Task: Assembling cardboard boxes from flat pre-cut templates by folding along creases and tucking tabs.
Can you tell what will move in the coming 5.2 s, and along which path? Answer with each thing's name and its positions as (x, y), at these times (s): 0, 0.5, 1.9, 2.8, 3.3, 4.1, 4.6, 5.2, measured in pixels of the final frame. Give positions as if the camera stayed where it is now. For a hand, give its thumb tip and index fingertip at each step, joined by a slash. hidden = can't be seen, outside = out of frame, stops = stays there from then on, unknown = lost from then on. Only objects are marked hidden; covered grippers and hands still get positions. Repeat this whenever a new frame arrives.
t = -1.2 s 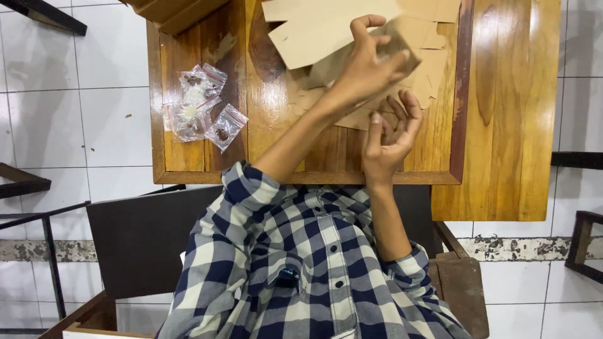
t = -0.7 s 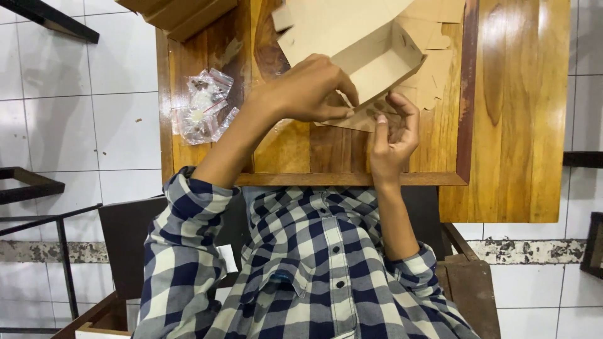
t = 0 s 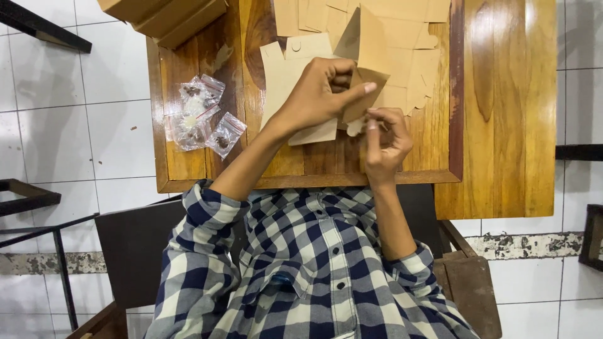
partly folded brown cardboard box with lid: (332, 83) (330, 79) (323, 85) (343, 90) (334, 60) (324, 63) (325, 67) (321, 69)
left hand: (372, 86)/(350, 96) (365, 92)/(352, 104) (353, 116)/(357, 103) (307, 139)/(317, 143) (289, 106)/(297, 104) (412, 36)/(406, 12) (370, 67)/(355, 64) (368, 71)/(367, 66)
right hand: (370, 120)/(368, 114) (354, 126)/(357, 122) (362, 116)/(366, 112) (417, 74)/(403, 60) (395, 46)/(396, 29) (393, 53)/(393, 44) (392, 57)/(395, 45) (386, 63)/(386, 55)

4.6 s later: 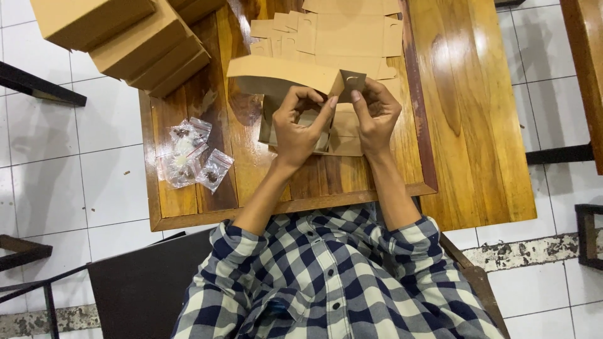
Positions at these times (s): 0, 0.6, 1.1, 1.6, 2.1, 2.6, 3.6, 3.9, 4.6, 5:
partly folded brown cardboard box with lid: (297, 102) (294, 104) (295, 106) (296, 106) (297, 101) (297, 108) (294, 106) (293, 105) (290, 99) (284, 94)
left hand: (334, 99)/(322, 98) (334, 102)/(332, 99) (339, 107)/(337, 100) (341, 109)/(337, 102) (339, 108)/(336, 103) (339, 109)/(336, 103) (339, 108)/(336, 103) (336, 104)/(334, 101) (334, 102)/(327, 101) (330, 100)/(327, 103)
right hand: (354, 89)/(355, 79) (350, 95)/(349, 87) (349, 97)/(349, 91) (348, 99)/(348, 93) (344, 100)/(347, 95) (344, 99)/(345, 96) (342, 99)/(344, 95) (342, 100)/(344, 93) (330, 107)/(339, 98) (320, 110)/(340, 92)

